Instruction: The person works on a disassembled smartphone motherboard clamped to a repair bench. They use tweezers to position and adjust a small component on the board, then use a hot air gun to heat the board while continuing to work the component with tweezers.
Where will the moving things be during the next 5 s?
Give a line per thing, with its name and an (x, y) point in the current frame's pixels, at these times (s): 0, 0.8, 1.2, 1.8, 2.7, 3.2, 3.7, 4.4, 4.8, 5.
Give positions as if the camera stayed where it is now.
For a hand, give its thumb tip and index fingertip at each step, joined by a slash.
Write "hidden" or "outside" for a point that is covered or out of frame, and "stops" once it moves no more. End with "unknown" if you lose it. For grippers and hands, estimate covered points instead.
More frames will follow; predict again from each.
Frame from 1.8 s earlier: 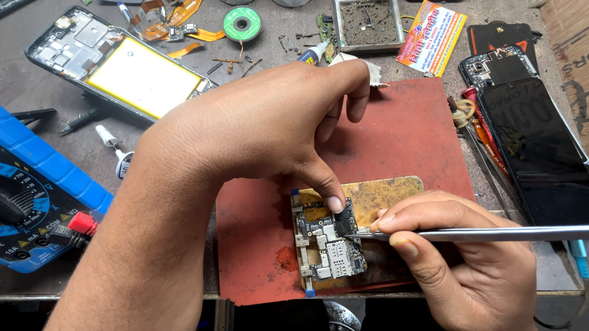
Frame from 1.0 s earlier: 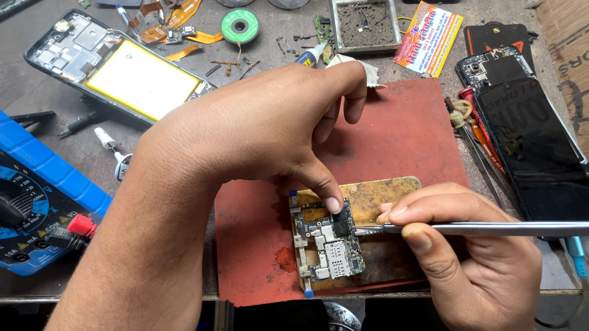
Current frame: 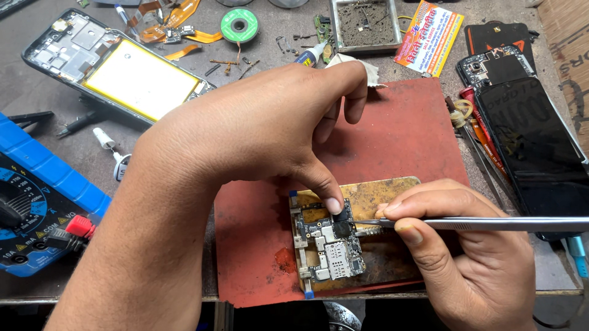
metal tweezers: (479, 223) (477, 224) (479, 225) (479, 228) (477, 227) (478, 228) (474, 237) (474, 236) (479, 234) (491, 227)
right hand: (406, 221)/(402, 214) (404, 220)/(402, 212) (411, 222)/(406, 214) (407, 227)/(405, 222) (404, 228)/(403, 222) (408, 226)/(406, 221) (399, 234)/(397, 224) (398, 235)/(395, 222) (404, 233)/(400, 223) (416, 224)/(409, 214)

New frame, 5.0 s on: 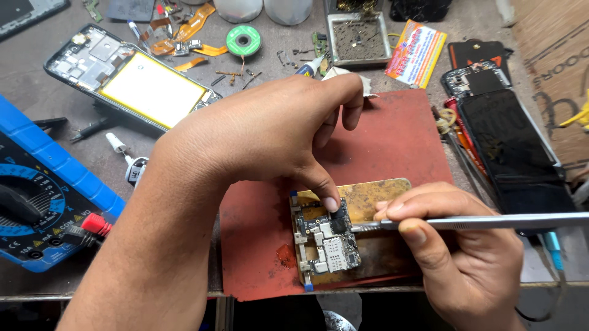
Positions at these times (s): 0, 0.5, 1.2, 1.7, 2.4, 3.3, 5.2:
metal tweezers: (474, 222) (469, 177) (391, 159) (398, 146) (406, 125) (420, 141) (472, 166)
left hand: (330, 207)/(341, 121) (340, 153)/(332, 98) unknown
right hand: (407, 222)/(400, 213) (398, 183)/(387, 180) (343, 180)/(343, 164) (349, 160)/(342, 149) (359, 140)/(349, 133) (383, 129)/(369, 127) (459, 162)/(423, 152)

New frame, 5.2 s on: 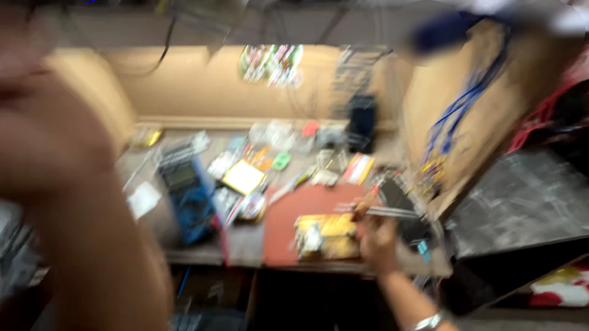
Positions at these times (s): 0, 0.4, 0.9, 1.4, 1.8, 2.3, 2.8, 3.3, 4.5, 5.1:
metal tweezers: (379, 211) (394, 216) (403, 272) (394, 260) (388, 254) (377, 258) (385, 269) (392, 281) (388, 262) (385, 234)
black hot air gun: hidden (211, 200) (244, 223) (247, 198) (248, 181) (232, 165) (322, 220) (265, 193) (251, 153) (293, 153)
left hand: outside (104, 248)/(108, 194) (180, 256)/(241, 185) (275, 229)/(279, 206) (264, 214)/(287, 193) (245, 196)/(260, 168) (328, 254)/(342, 191) (288, 230)/(296, 192) (279, 189)/(265, 154) (303, 178)/(278, 139)
right hand: (370, 206)/(359, 206) (363, 199)/(365, 194) (396, 242)/(378, 230) (399, 237)/(379, 223) (387, 230)/(372, 216) (373, 235)/(360, 223) (399, 237)/(385, 222) (387, 252)/(372, 236) (367, 243)/(363, 234) (366, 213)/(363, 208)

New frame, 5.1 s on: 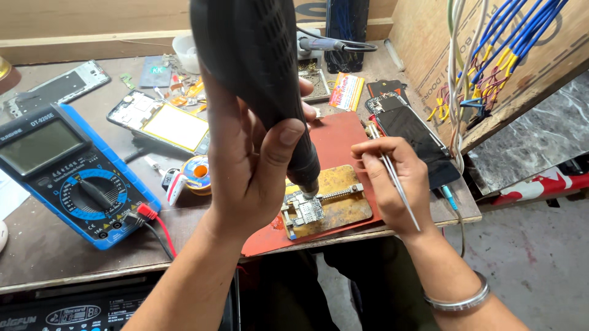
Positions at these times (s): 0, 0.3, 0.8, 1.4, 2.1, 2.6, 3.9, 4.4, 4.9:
black hot air gun: (265, 78) (279, 82) (281, 80) (291, 77) (289, 79) (284, 79) (293, 85) stops
left hand: (293, 127)/(231, 51) (307, 126)/(230, 41) (309, 122)/(230, 36) (319, 123)/(239, 24) (317, 120)/(242, 30) (313, 124)/(236, 33) (318, 130)/(248, 41) (320, 129)/(247, 28) (321, 131)/(251, 41)

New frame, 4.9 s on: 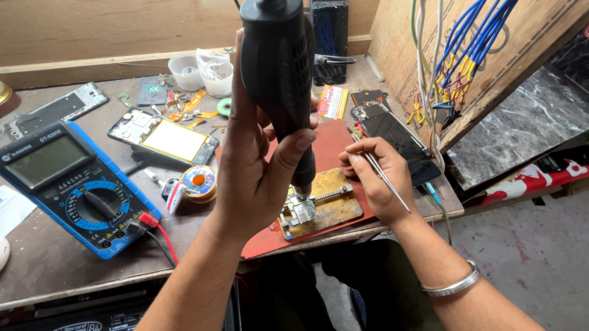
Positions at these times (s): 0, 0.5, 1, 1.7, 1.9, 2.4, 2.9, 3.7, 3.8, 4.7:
black hot air gun: (284, 95) (281, 92) (279, 91) (277, 90) (281, 91) (287, 96) (283, 92) (274, 88) (274, 88) (280, 92)
left hand: (309, 133)/(243, 57) (308, 131)/(239, 53) (306, 130)/(235, 52) (304, 128)/(236, 52) (306, 129)/(241, 51) (309, 132)/(248, 58) (309, 131)/(244, 48) (298, 127)/(235, 49) (300, 126)/(234, 52) (306, 129)/(239, 50)

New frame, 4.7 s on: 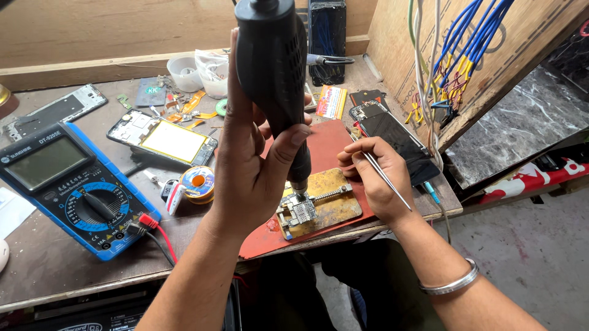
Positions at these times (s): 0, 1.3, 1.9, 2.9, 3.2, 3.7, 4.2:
black hot air gun: (279, 92) (278, 91) (277, 91) (273, 89) (267, 86) stops
left hand: (305, 129)/(237, 51) (304, 128)/(235, 53) (303, 129)/(237, 54) (300, 127)/(234, 55) (294, 124)/(231, 56) stops

